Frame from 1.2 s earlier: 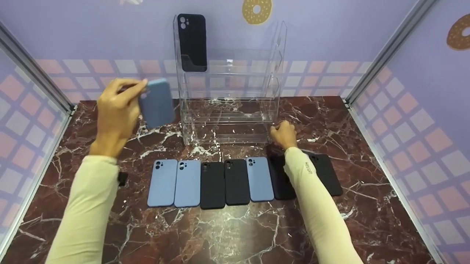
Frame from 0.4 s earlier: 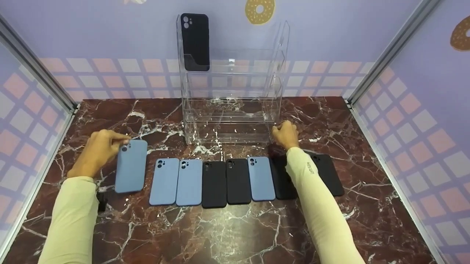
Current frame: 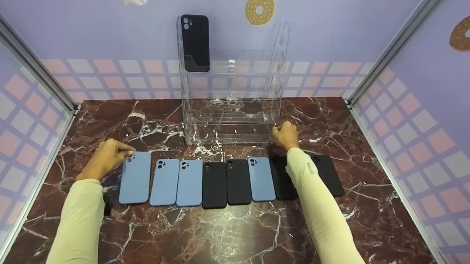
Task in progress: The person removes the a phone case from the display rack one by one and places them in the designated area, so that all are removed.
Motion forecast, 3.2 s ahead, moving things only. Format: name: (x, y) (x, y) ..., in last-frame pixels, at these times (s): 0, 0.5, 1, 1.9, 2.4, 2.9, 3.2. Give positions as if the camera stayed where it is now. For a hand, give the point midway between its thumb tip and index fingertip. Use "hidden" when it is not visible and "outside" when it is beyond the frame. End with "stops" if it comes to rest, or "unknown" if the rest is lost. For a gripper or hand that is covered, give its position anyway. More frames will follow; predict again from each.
left hand: (132, 149) (136, 153) (138, 154) (138, 152) (140, 96) (168, 39) (181, 27)

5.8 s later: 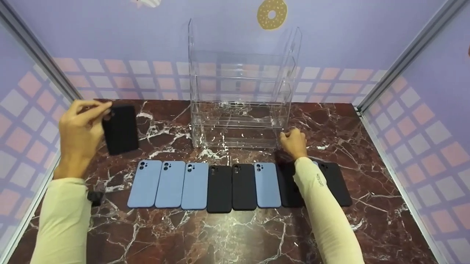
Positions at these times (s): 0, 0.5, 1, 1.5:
black phone case: (120, 130) (112, 166) (115, 178) (119, 182)
left hand: (106, 105) (107, 137) (113, 148) (119, 152)

